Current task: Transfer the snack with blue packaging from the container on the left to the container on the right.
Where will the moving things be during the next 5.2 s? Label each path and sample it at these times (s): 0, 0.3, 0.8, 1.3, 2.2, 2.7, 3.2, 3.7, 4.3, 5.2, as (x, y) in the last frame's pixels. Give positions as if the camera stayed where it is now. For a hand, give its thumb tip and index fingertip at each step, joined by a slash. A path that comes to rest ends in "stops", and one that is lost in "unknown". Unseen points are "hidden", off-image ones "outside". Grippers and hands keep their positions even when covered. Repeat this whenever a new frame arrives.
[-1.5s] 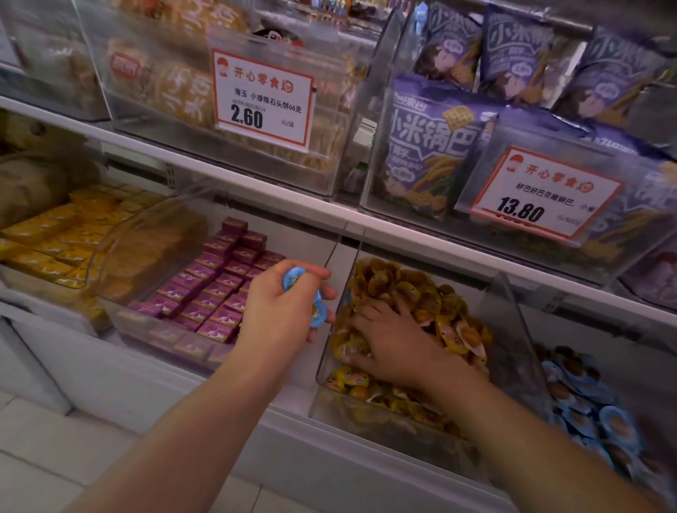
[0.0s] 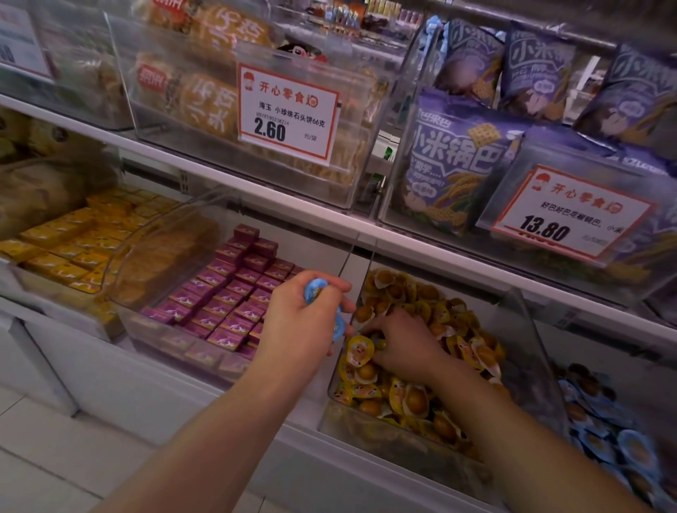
bunch of blue-wrapped egg snacks: (326, 305) (326, 307) (480, 358) (505, 381) hidden hidden hidden hidden hidden hidden
left hand: (332, 286)/(352, 286) (333, 289)/(354, 290) (438, 328)/(452, 306) (493, 384)/(521, 331) (443, 338)/(466, 327) (357, 327)/(347, 295) (357, 328)/(356, 295) (357, 324)/(357, 294) (357, 324)/(357, 295) (431, 384)/(446, 341)
right hand: (364, 352)/(356, 328) (358, 352)/(350, 341) (484, 341)/(448, 333) (500, 353)/(478, 346) (582, 324)/(553, 328) (410, 322)/(395, 307) (389, 337)/(389, 300) (353, 327)/(362, 291) (352, 329)/(358, 312) (446, 370)/(453, 329)

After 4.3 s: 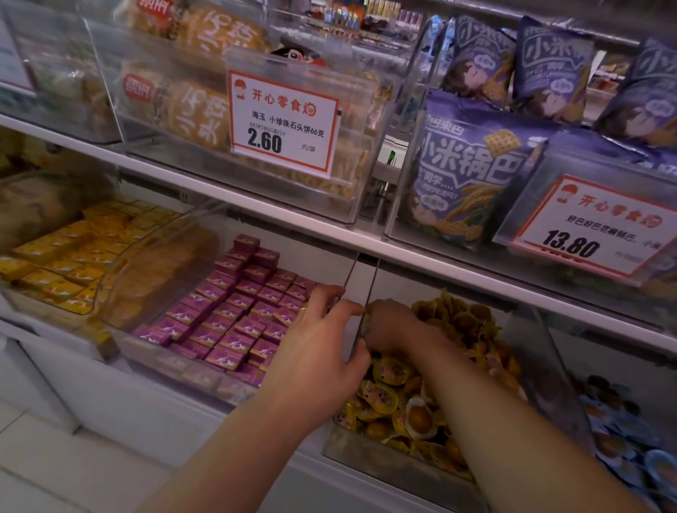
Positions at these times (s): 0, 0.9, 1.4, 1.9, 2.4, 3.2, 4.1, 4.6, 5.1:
blue-wrapped egg snack: hidden (477, 427) (485, 450) (476, 418) (474, 419) (498, 390) (477, 354) (466, 334) (567, 377)
blue-wrapped egg snack: hidden hidden hidden (434, 405) (431, 406) (411, 395) (410, 376) (413, 353) hidden
left hand: (363, 342)/(363, 310) (444, 406)/(458, 358) (423, 391)/(437, 379) (438, 408)/(440, 388) (426, 374)/(442, 374) (420, 360)/(431, 369) (426, 381)/(429, 375) (423, 327)/(424, 321) (567, 393)/(548, 351)
right hand: (357, 342)/(363, 324) (460, 391)/(465, 345) (496, 421)/(480, 389) (466, 432)/(461, 402) (478, 373)/(467, 364) (471, 393)/(492, 383) (362, 330)/(363, 311) (456, 312)/(450, 320) (535, 356)/(489, 351)

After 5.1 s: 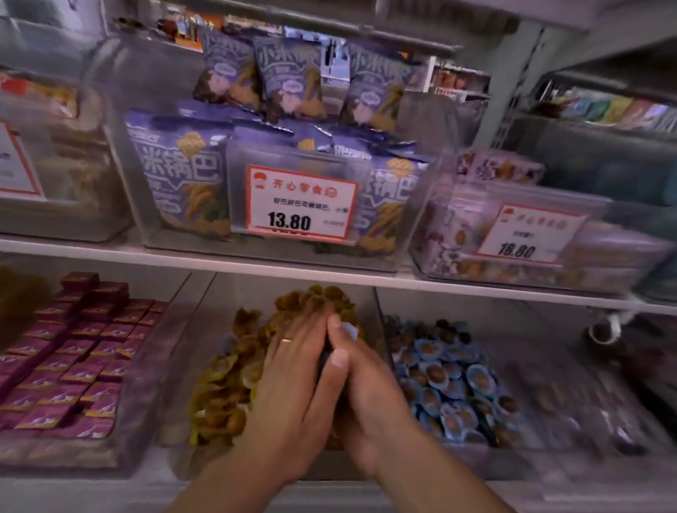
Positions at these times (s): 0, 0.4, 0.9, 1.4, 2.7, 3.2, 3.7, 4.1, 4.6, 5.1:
blue-wrapped egg snack: (348, 332) (424, 317) hidden hidden hidden hidden hidden hidden hidden hidden
blue-wrapped egg snack: hidden hidden hidden hidden (135, 343) (115, 332) (125, 328) (133, 329) (254, 361) (263, 378)
left hand: (339, 346)/(344, 314) (321, 339)/(336, 330) (215, 350)/(230, 329) (171, 362)/(183, 333) (165, 347)/(142, 330) (142, 329)/(124, 316) (151, 321)/(130, 312) (160, 325)/(143, 311) (284, 363)/(270, 348) (296, 374)/(285, 349)
right hand: (325, 322)/(299, 328) (417, 303)/(415, 297) (421, 300)/(407, 298) (200, 367)/(203, 358) (239, 353)/(255, 358) (186, 356)/(207, 350) (205, 385)/(205, 367) (217, 348)/(222, 344) (311, 357)/(304, 341) (333, 329)/(317, 322)

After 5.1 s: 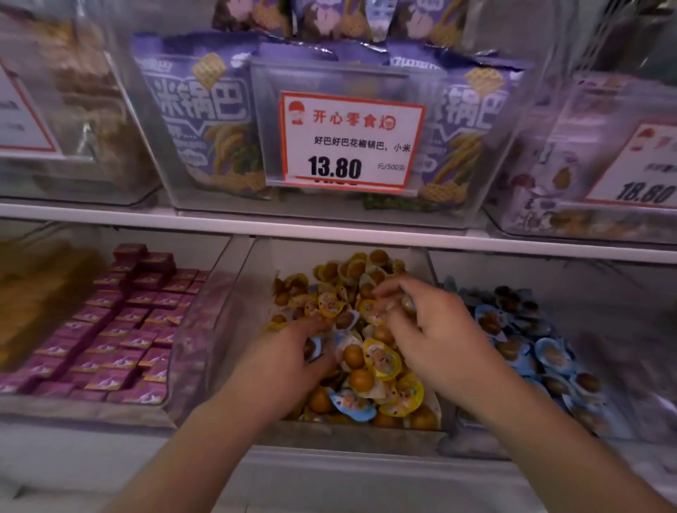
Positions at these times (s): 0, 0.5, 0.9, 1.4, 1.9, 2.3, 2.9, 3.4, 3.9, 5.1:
blue-wrapped egg snack: (311, 348) (306, 350) (289, 333) (315, 336) hidden hidden hidden hidden hidden hidden
blue-wrapped egg snack: (351, 403) (354, 402) (357, 402) (378, 341) hidden hidden hidden hidden hidden hidden
blue-wrapped egg snack: hidden hidden hidden hidden hidden hidden hidden (250, 321) hidden (275, 313)
left hand: (345, 345)/(332, 318) (328, 348)/(319, 326) (321, 328)/(298, 319) (368, 346)/(353, 320) (446, 353)/(403, 273) (387, 335)/(384, 344) (221, 341)/(239, 305) (223, 340)/(250, 311) (228, 339)/(250, 318) (230, 344)/(248, 315)
right hand: (386, 299)/(368, 291) (317, 399)/(338, 397) (318, 425)/(326, 393) (375, 300)/(349, 317) (397, 321)/(380, 302) (484, 275)/(496, 254) (288, 320)/(286, 308) (302, 297)/(305, 294) (283, 303)/(293, 304) (278, 317)/(281, 294)

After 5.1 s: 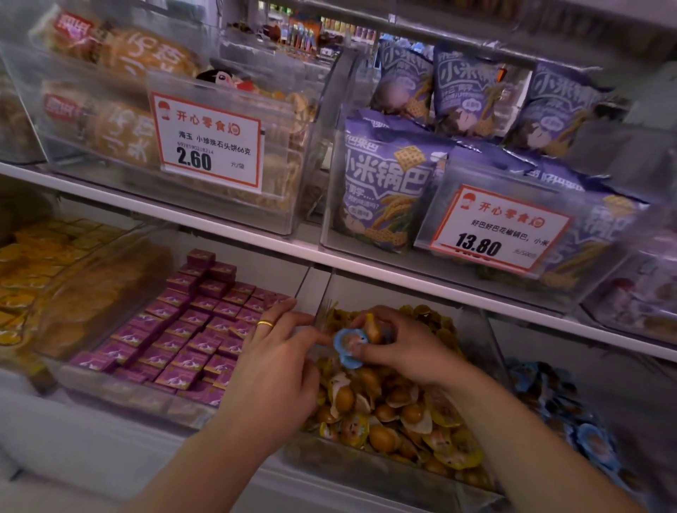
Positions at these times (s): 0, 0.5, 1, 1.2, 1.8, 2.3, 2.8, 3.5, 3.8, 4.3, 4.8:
blue-wrapped egg snack: (350, 347) (398, 373) (418, 417) (415, 418) (451, 385) (461, 382) (590, 380) hidden hidden hidden hidden
blue-wrapped egg snack: hidden hidden (366, 358) (371, 358) (388, 358) (431, 385) (555, 354) hidden hidden hidden hidden
yellow-wrapped egg snack: (374, 329) (438, 381) (460, 369) hidden hidden hidden hidden hidden hidden hidden hidden
left hand: (304, 368)/(325, 344) (402, 398)/(411, 354) (378, 359)/(375, 351) (380, 389)/(394, 372) (384, 361)/(382, 351) (442, 393)/(429, 327) (445, 396)/(442, 370) (448, 392)/(430, 361) (383, 364)/(362, 350) (391, 380)/(399, 359) (365, 398)/(364, 382)
right hand: (348, 351)/(352, 330) (402, 386)/(400, 367) (443, 361)/(428, 338) (388, 433)/(379, 387) (445, 349)/(427, 347) (421, 365)/(415, 359) (539, 358)/(546, 368) (477, 380)/(480, 337) (481, 382)/(476, 341) (494, 384)/(477, 346) (487, 378)/(472, 345)

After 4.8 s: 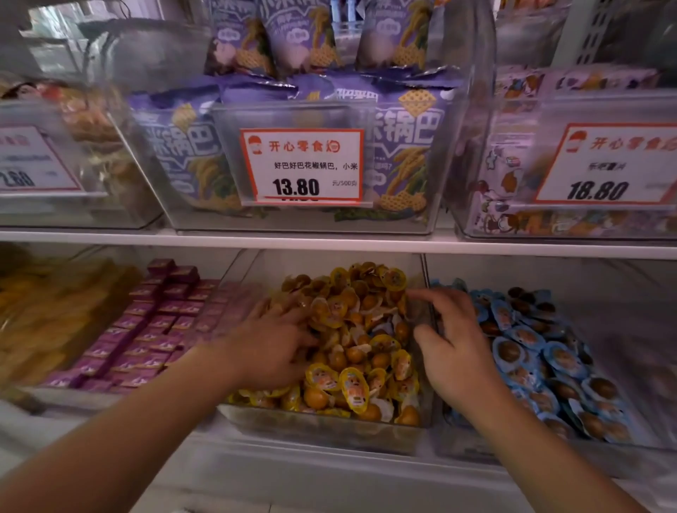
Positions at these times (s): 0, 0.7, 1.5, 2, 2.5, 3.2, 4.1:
blue-wrapped egg snack: hidden hidden hidden (413, 293) (417, 299) (419, 298) (438, 282)
blue-wrapped egg snack: hidden hidden hidden hidden (374, 353) (377, 332) (341, 295)
left hand: (314, 362)/(320, 347) (323, 303)/(313, 298) (288, 321)/(298, 285) (380, 343)/(390, 320) (346, 342)/(337, 332) (386, 358)/(374, 329) (345, 287)/(344, 282)
right hand: (414, 319)/(403, 289) (412, 321)/(404, 293) (310, 349)/(304, 326) (411, 294)/(408, 282) (417, 301)/(415, 290) (419, 298)/(414, 287) (435, 279)/(432, 267)

